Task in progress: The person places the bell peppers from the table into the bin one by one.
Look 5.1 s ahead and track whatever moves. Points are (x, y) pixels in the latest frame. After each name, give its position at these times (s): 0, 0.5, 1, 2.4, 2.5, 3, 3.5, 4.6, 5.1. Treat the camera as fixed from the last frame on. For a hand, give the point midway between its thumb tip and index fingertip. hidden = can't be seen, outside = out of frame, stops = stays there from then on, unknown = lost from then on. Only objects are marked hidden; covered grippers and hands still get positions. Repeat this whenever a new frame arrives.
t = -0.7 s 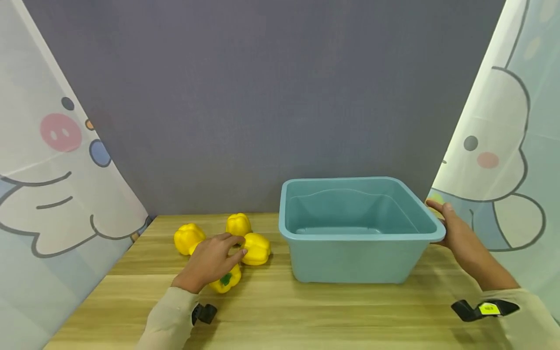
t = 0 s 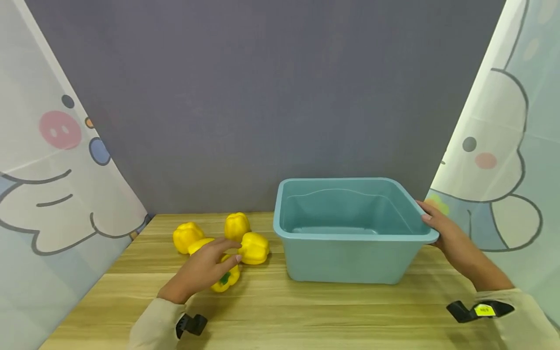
yellow bell pepper: (226, 276) (226, 276) (225, 273) (229, 273) (229, 273) (229, 272) (229, 270) (233, 258) (238, 248)
left hand: (238, 256) (227, 258) (222, 264) (229, 270) (229, 269) (229, 267) (230, 265) (231, 252) (233, 241)

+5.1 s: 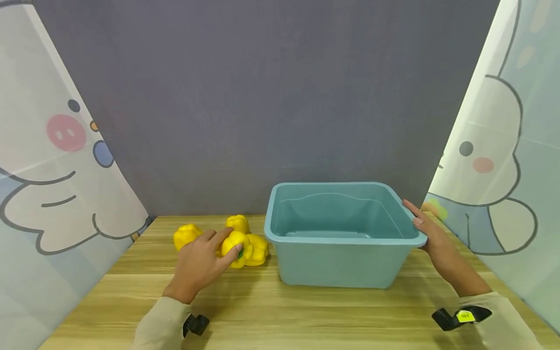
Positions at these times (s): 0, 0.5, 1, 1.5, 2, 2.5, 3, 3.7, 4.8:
yellow bell pepper: (236, 249) (238, 233) (241, 222) (246, 210) (250, 205) (252, 204) (265, 202) (287, 207) (298, 201)
left hand: (232, 242) (233, 227) (234, 214) (237, 201) (239, 197) (242, 195) (258, 193) (282, 197) (295, 192)

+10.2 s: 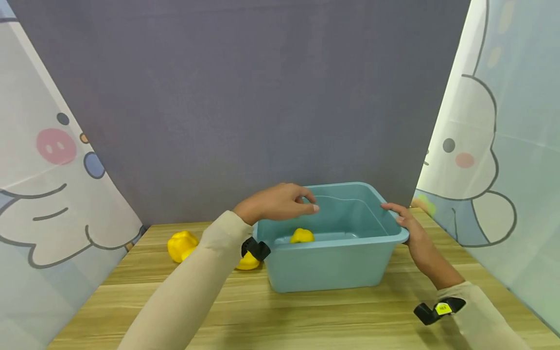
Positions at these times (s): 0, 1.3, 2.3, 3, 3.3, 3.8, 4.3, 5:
left hand: (319, 211) (296, 230) (254, 225) (239, 225) (238, 227) (235, 231) (241, 243) (242, 248)

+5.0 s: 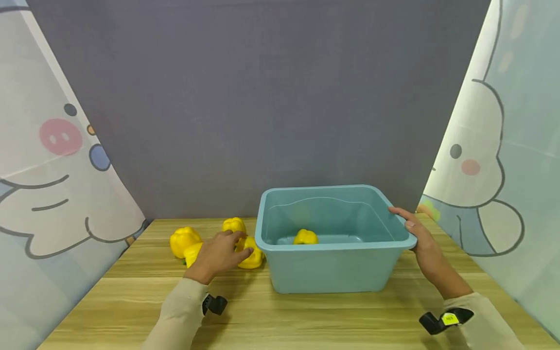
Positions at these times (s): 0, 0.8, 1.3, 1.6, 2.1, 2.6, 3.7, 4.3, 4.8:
yellow bell pepper: (250, 254) (253, 250) (254, 251) (254, 251) (254, 252) (253, 252) (249, 245) (244, 237) (242, 228)
left hand: (245, 247) (252, 254) (252, 255) (252, 256) (254, 258) (252, 252) (251, 245) (246, 235) (240, 224)

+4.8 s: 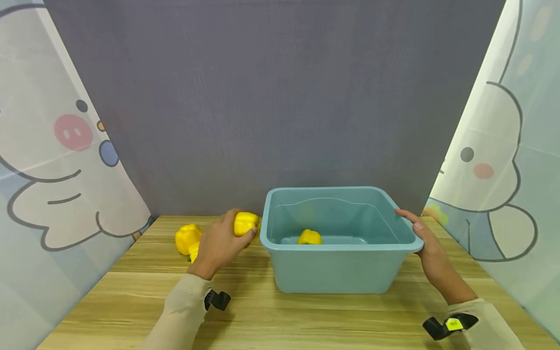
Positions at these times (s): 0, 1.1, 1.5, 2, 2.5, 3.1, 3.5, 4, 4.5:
yellow bell pepper: (247, 226) (242, 212) (245, 211) (253, 208) (274, 207) (282, 211) (287, 210) (289, 209) (293, 209)
left hand: (245, 222) (237, 207) (241, 206) (252, 204) (274, 205) (285, 207) (290, 205) (293, 206) (297, 206)

